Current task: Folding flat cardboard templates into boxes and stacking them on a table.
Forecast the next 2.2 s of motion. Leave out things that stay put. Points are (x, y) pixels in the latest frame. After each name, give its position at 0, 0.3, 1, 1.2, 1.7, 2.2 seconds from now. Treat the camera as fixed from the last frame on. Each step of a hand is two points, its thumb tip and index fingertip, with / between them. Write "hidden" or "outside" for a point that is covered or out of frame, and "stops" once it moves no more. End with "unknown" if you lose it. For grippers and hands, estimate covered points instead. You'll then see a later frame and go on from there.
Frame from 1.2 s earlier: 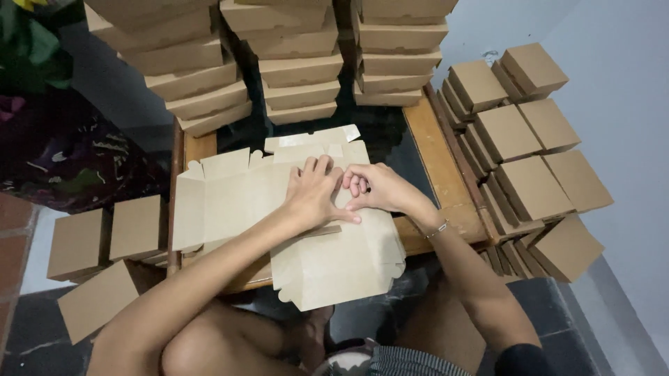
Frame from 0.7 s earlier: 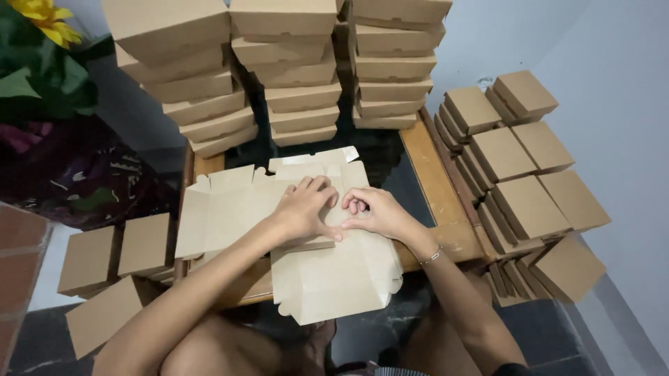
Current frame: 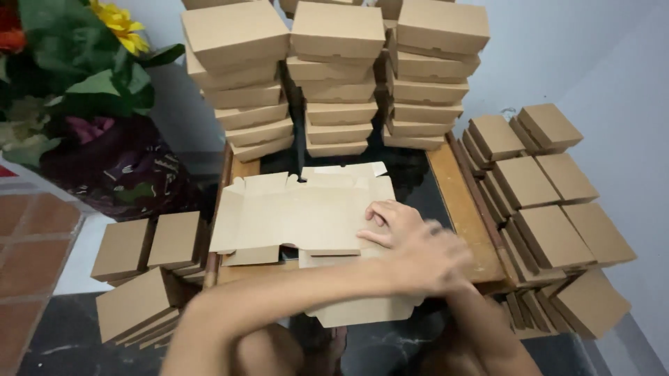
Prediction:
flat cardboard box template: (302, 215) (302, 215) (302, 215) (312, 219) (335, 215) (346, 220)
left hand: (396, 219)/(378, 216) (530, 362)/(507, 346) (405, 235)/(401, 236) (372, 190)/(369, 177) (351, 195)/(336, 158) (327, 159)/(323, 168)
right hand: (419, 212)/(428, 219) (359, 236)/(372, 227) (375, 245)/(377, 237) (390, 228)/(386, 226) (399, 217)/(414, 195) (432, 200)/(433, 176)

